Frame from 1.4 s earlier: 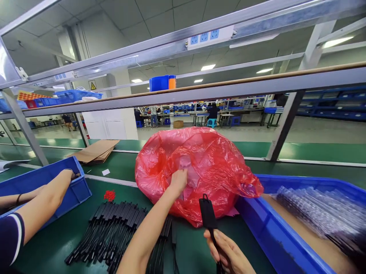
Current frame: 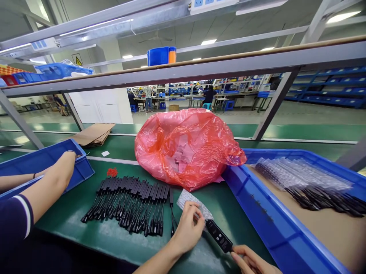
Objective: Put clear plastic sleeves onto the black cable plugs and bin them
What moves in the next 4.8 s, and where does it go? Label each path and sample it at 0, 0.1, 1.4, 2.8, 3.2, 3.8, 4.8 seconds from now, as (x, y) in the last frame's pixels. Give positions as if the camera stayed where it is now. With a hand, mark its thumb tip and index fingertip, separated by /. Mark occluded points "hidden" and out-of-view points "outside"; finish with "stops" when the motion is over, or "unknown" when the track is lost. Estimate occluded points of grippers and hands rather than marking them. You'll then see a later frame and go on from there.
black cable plug: (218, 224) (220, 229) (223, 210) stops
clear bubble sleeve: (193, 205) (209, 217) (212, 203) stops
black cable plug: (171, 197) (171, 197) (213, 186) hidden (209, 233) (212, 211) (213, 210)
clear bubble sleeve: hidden hidden hidden (181, 214) (198, 216) (210, 206) (211, 207)
black cable plug: hidden hidden hidden hidden hidden (160, 189) (214, 176)
left hand: (204, 219)/(204, 221) (215, 235)/(217, 233) (178, 159)/(179, 159) (198, 233)/(198, 234) (208, 247)/(212, 246) (165, 196)/(167, 193) (186, 149)/(188, 149)

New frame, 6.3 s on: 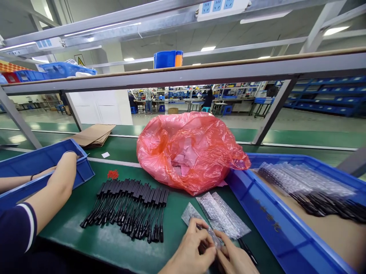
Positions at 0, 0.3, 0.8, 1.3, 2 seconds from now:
black cable plug: (232, 217) (232, 217) (222, 204) (246, 219) hidden
clear bubble sleeve: (231, 215) (231, 215) (221, 201) (247, 214) hidden
black cable plug: (220, 218) (220, 218) (217, 218) (227, 228) hidden
clear bubble sleeve: (218, 215) (218, 215) (215, 215) (227, 224) hidden
black cable plug: (210, 235) (211, 218) (209, 221) (220, 228) hidden
clear bubble sleeve: (199, 222) (208, 213) (207, 217) (220, 224) hidden
left hand: (210, 248)/(212, 246) (201, 211)/(200, 214) (200, 206)/(196, 206) (196, 205)/(196, 206) (199, 208)/(198, 212)

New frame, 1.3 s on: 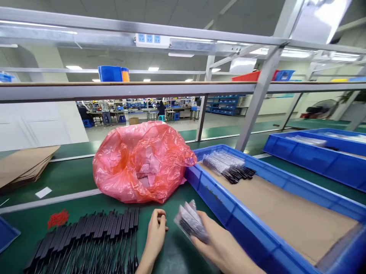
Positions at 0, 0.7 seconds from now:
right hand: (199, 236)/(194, 218) (202, 167)/(204, 161)

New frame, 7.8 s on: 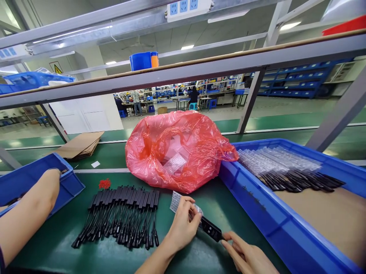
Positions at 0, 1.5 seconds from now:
clear bubble sleeve: (184, 205) (221, 194)
left hand: (200, 214)/(199, 216) (179, 164)/(173, 156)

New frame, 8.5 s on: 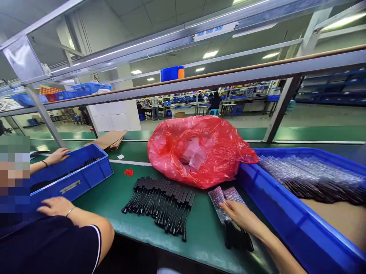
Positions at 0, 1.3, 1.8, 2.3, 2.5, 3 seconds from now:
black cable plug: (222, 209) (231, 201) (231, 201) (231, 201) (231, 201) hidden
clear bubble sleeve: (220, 204) (230, 199) (230, 199) (230, 199) (230, 199) hidden
black cable plug: hidden (205, 198) (218, 188) (232, 182) (231, 185) (231, 194)
clear bubble sleeve: hidden hidden hidden (192, 157) (197, 154) (215, 219)
right hand: (223, 204)/(231, 216) (210, 207)/(211, 216) (223, 198)/(227, 207) (235, 195)/(238, 205) (236, 199)/(238, 208) (239, 208)/(238, 218)

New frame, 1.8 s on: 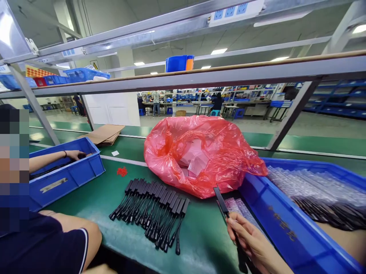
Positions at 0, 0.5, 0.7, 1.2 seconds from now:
black cable plug: (221, 202) (238, 197) (237, 201) (238, 215)
clear bubble sleeve: hidden (192, 160) (198, 159) (211, 232)
right hand: (226, 216)/(228, 225) (243, 217)/(243, 225) (243, 221)/(243, 229) (249, 238)/(244, 247)

